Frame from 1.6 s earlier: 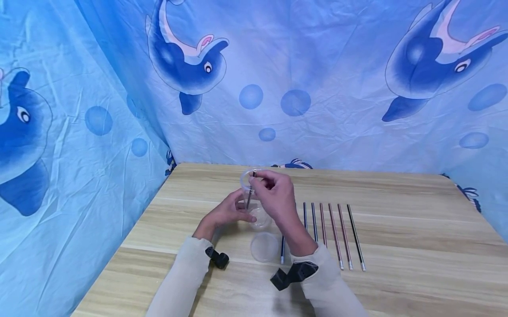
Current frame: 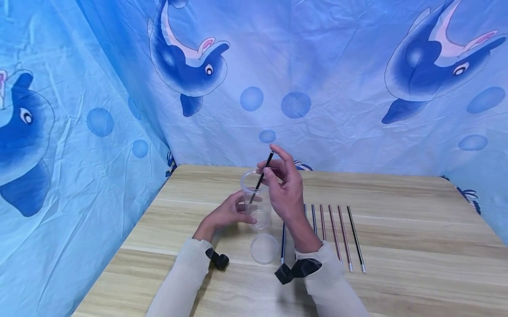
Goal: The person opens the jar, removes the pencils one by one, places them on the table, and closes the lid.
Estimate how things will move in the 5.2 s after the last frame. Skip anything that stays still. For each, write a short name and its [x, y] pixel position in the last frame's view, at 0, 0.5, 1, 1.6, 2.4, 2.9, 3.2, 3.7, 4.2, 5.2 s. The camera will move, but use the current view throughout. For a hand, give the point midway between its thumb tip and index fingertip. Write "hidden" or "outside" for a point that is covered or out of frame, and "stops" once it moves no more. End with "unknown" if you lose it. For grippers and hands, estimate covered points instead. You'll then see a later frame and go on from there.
black striped pencil: [260, 180] [271, 172] [287, 165] [301, 165] [307, 172] [323, 185] [350, 208] [372, 231] [371, 239] [370, 240]
right hand: [263, 156] [280, 151] [299, 147] [317, 145] [320, 148] [326, 157] [344, 175] [359, 201] [359, 212] [358, 213]

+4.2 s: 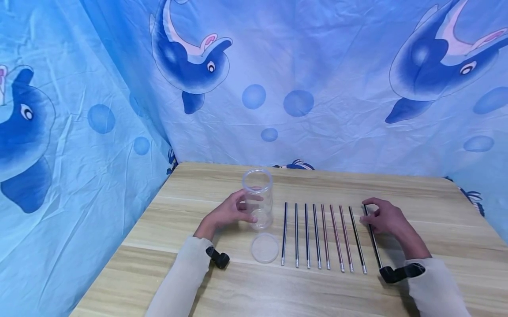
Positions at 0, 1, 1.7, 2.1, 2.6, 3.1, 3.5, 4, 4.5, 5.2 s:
round clear plastic lid: [265, 247] [265, 247] [265, 247] [265, 247] [265, 247] [265, 247] [265, 248] [264, 248] [254, 223] [259, 183]
right hand: [361, 213] [360, 214] [352, 201] [316, 205] [273, 229] [254, 242] [256, 252] [254, 251] [247, 226] [252, 184]

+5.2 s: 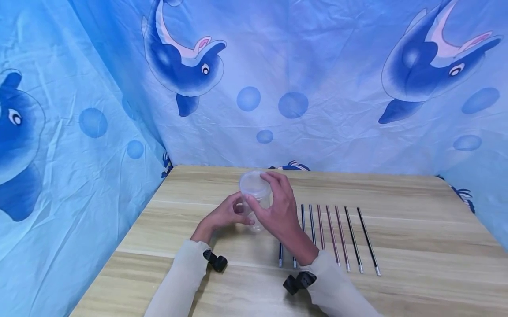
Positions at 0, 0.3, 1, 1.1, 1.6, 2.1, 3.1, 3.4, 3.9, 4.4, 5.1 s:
right hand: [249, 186] [248, 182] [246, 180] [246, 181] [246, 181] [248, 180] [243, 185] [249, 178] [251, 176] [254, 174] [249, 180]

